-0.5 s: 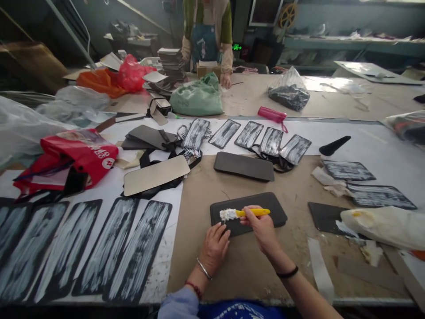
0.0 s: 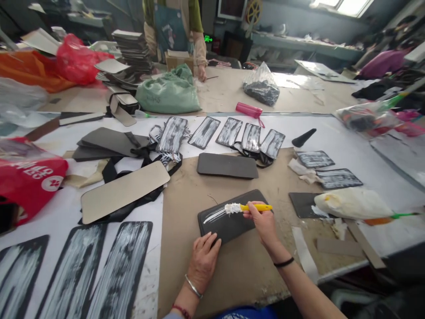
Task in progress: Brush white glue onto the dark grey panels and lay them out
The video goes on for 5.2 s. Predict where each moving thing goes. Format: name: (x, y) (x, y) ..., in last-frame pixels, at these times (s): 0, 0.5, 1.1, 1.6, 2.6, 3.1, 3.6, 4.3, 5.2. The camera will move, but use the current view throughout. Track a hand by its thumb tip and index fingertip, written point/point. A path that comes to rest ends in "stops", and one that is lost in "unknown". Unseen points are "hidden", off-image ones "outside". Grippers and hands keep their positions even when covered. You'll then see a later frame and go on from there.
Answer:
yellow-handled glue brush: (248, 208) (284, 202) (235, 243) (298, 218) (225, 270) (240, 235) (239, 235) (266, 212) (245, 223)
left hand: (214, 247)/(222, 241) (214, 248)/(222, 240) (203, 235)/(209, 231) (207, 241)/(212, 233) (203, 243)/(207, 238) (206, 238)/(206, 240) (210, 239)/(209, 245) (209, 237)/(205, 240) (211, 239)/(208, 237)
right hand: (249, 202)/(250, 204) (283, 196)/(284, 199) (238, 236)/(239, 237) (298, 213)/(296, 214) (226, 275)/(217, 271) (242, 229)/(241, 230) (241, 230)/(240, 230) (267, 209)/(266, 210) (245, 223)/(239, 220)

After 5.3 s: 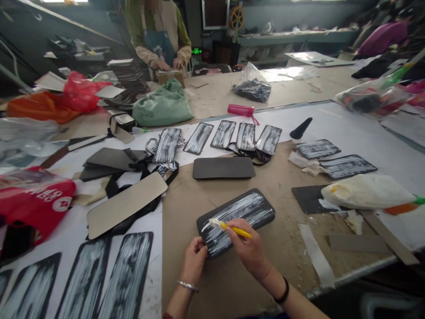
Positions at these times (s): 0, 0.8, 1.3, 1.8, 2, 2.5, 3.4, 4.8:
yellow-handled glue brush: (229, 228) (288, 209) (230, 254) (222, 231) (225, 241) (258, 239) (381, 228) (356, 197)
dark grey rounded panel: (236, 222) (235, 224) (235, 220) (236, 221) (235, 221) (233, 226) (262, 253) (261, 261)
left hand: (208, 246)/(207, 243) (210, 245)/(208, 243) (209, 249)/(209, 245) (208, 251)/(208, 247) (208, 250)/(208, 246) (208, 252)/(207, 251) (226, 279)/(219, 277) unknown
right hand: (229, 228)/(225, 228) (283, 206)/(282, 207) (232, 255)/(228, 254) (222, 229)/(222, 229) (226, 238)/(226, 237) (264, 234)/(263, 233) (380, 224)/(369, 221) (349, 197)/(345, 198)

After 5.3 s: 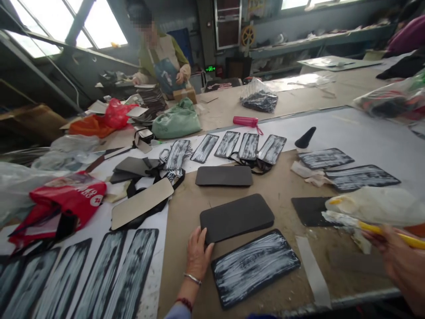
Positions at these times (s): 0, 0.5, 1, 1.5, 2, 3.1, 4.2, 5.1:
yellow-handled glue brush: (375, 229) (220, 213) (230, 208) (272, 199) (287, 217) (264, 226) (239, 224) (236, 217)
left hand: (208, 242)/(206, 230) (210, 243)/(212, 234) (208, 242)/(211, 233) (208, 241)/(211, 233) (205, 239)/(209, 231) (201, 234)/(209, 233) (199, 237)/(209, 232) (201, 240)/(207, 236)
right hand: (380, 225)/(380, 231) (219, 207)/(224, 208) (228, 202)/(234, 205) (271, 192)/(275, 196) (285, 213)/(288, 215) (263, 221)/(267, 224) (238, 219)/(241, 221) (234, 214)/(237, 216)

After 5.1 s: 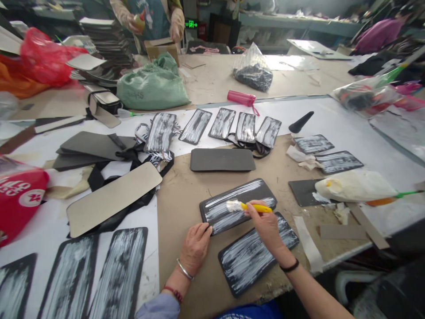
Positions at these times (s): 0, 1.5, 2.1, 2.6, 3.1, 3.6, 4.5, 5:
yellow-handled glue brush: (248, 207) (232, 231) (239, 230) (235, 207) (290, 191) (276, 224) hidden hidden
dark grey rounded panel: (238, 206) (236, 207) (238, 205) (237, 208) (237, 209) (238, 210) (191, 170) (118, 160)
left hand: (207, 235)/(213, 230) (204, 233)/(204, 222) (211, 232)/(208, 221) (211, 227)/(208, 230) (214, 227)/(208, 230) (213, 229)/(208, 232) (164, 200)/(163, 201) (115, 191)/(110, 194)
right hand: (247, 204)/(247, 205) (234, 232)/(227, 228) (236, 235)/(230, 229) (238, 204)/(234, 206) (291, 189)/(287, 191) (274, 224)/(270, 222) unknown

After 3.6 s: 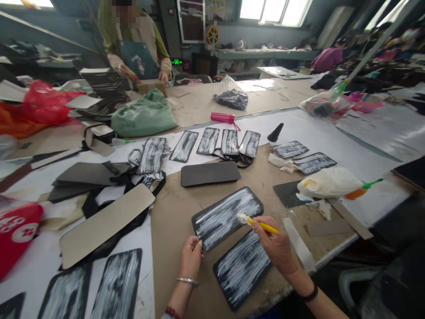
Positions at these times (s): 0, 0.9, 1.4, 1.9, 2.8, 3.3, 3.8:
yellow-handled glue brush: (257, 224) hidden hidden (253, 219) (256, 196) (330, 202) (311, 204)
dark grey rounded panel: (227, 218) (180, 186) (112, 185) (108, 189) stops
left hand: (204, 240)/(201, 244) (156, 216)/(155, 218) (109, 216)/(105, 218) (105, 224)/(101, 227) (205, 248)/(209, 237) unknown

